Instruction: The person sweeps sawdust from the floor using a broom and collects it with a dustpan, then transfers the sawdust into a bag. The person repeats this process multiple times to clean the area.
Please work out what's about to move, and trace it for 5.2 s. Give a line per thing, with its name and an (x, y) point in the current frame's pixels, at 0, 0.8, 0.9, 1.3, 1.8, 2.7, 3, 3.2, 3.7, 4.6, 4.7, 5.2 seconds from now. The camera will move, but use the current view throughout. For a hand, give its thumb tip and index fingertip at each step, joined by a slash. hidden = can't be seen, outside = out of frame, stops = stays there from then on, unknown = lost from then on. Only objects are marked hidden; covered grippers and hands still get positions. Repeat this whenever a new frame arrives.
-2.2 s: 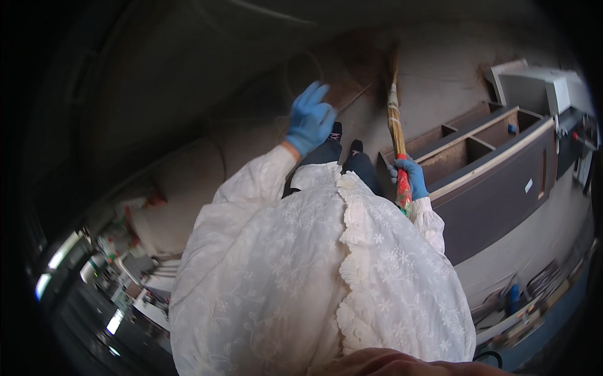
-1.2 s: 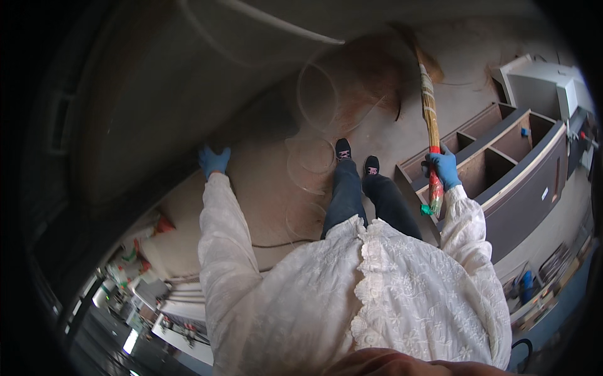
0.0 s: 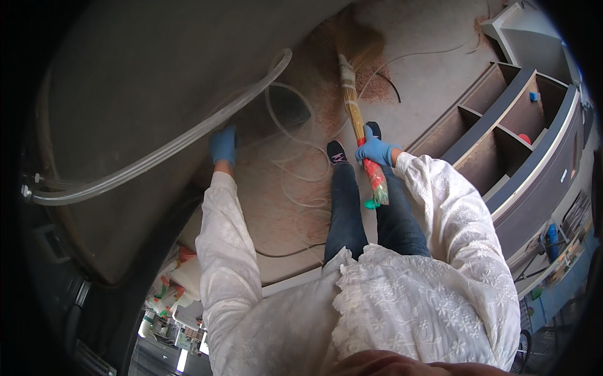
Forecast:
straw broom with red-wrapped handle: (351, 99) (313, 154) (314, 157) (363, 144) (376, 89) (347, 151) (400, 117) (402, 82) (387, 133) (325, 195) (333, 196) (362, 181)
long-handled metal dustpan: (269, 115) (260, 120) (257, 123) (265, 132) (264, 131) (254, 138) (264, 136) (274, 134) (298, 135) (280, 160) (280, 164) (301, 173)
left hand: (232, 128)/(235, 133) (229, 138)/(231, 147) (230, 141)/(231, 148) (225, 158)/(227, 158) (224, 156)/(227, 157) (226, 163)/(230, 163) (237, 174)/(241, 177) (244, 172)/(246, 176) (257, 161)/(258, 165) (253, 177)/(254, 180) (253, 181)/(253, 185) (268, 196)/(266, 199)
right hand: (358, 157)/(366, 129) (358, 202)/(347, 174) (365, 204)/(350, 175) (419, 223)/(411, 183) (382, 152)/(392, 127) (410, 207)/(397, 176) (423, 190)/(426, 157) (402, 129)/(406, 117) (401, 178)/(400, 174) (365, 218)/(359, 224) (373, 226)/(366, 222) (387, 217)/(381, 204)

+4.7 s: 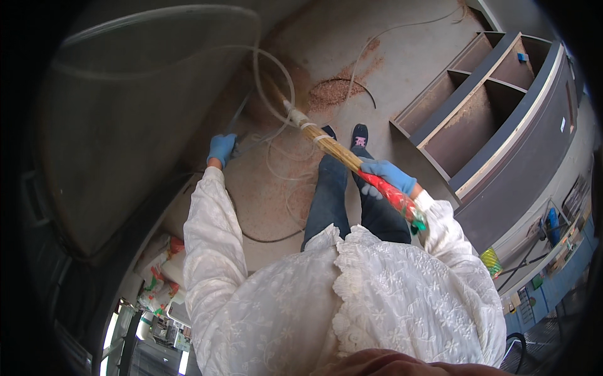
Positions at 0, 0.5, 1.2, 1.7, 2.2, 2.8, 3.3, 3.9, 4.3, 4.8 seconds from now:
straw broom with red-wrapped handle: (318, 136) (345, 116) (359, 119) (324, 147) (330, 155) (360, 101) (392, 102) (430, 106) (428, 108) (424, 92)
long-handled metal dustpan: (262, 108) (281, 115) (288, 120) (281, 126) (273, 131) (247, 146) (226, 188) (225, 210) (211, 214) (229, 181)
left hand: (235, 135)/(235, 140) (250, 150)/(249, 155) (259, 146)/(258, 148) (258, 144)/(257, 146) (250, 159)/(252, 159) (239, 199)/(239, 194) (241, 240)/(241, 233) (239, 271)/(239, 262) (232, 273)/(232, 267) (245, 257)/(246, 256)
right hand: (365, 168)/(357, 168) (380, 157)/(373, 148) (377, 164)/(379, 155) (354, 181)/(348, 189) (373, 188)/(369, 202) (411, 182)/(400, 203) (433, 183)/(431, 158) (494, 194)/(490, 166) (481, 172)/(475, 147) (387, 131)/(385, 124)

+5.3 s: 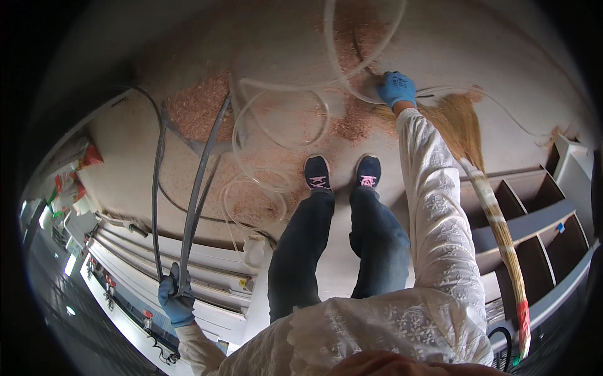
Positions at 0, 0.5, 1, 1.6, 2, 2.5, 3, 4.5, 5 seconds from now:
long-handled metal dustpan: (200, 118) (196, 125) (203, 126) (131, 276) (134, 326) (159, 330) (127, 288) (74, 244) (60, 243)
dark flexible edge-banding strip: (369, 71) (374, 89) (377, 78) (488, 162) outside (86, 353) (57, 244) (35, 197) hidden
left hand: (166, 281)/(168, 282) (175, 277)/(177, 285) (185, 284)/(188, 287) (199, 352)/(201, 355) (185, 351)/(185, 351) (191, 347)/(190, 344) (151, 316)/(151, 306) (86, 272)/(88, 266) (70, 266)/(70, 263)
right hand: (382, 84)/(387, 81) (383, 96)/(384, 89) (375, 93)/(378, 78) (501, 142)/(503, 141) (348, 375)/outside (119, 359)/(118, 359) (59, 247)/(59, 243) (40, 200)/(40, 198) (60, 233)/(59, 229)

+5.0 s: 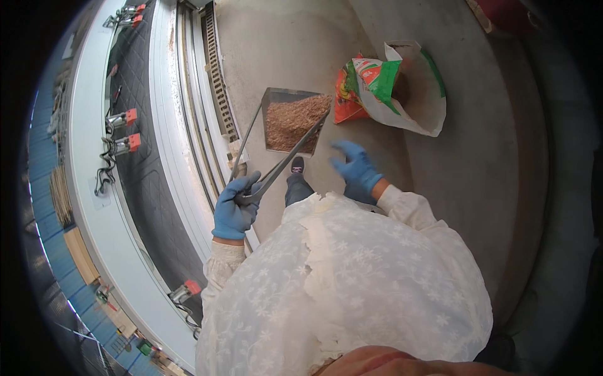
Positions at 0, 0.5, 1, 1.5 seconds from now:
long-handled metal dustpan: (295, 121) (260, 120) (290, 192) (354, 228)
left hand: (239, 182)/(245, 176) (217, 145)/(243, 157) (216, 304)/(273, 284) (342, 133)/(352, 143)
right hand: (333, 159)/(333, 143) (242, 164)/(247, 151) (273, 232)/(283, 222) (389, 301)/(382, 299)

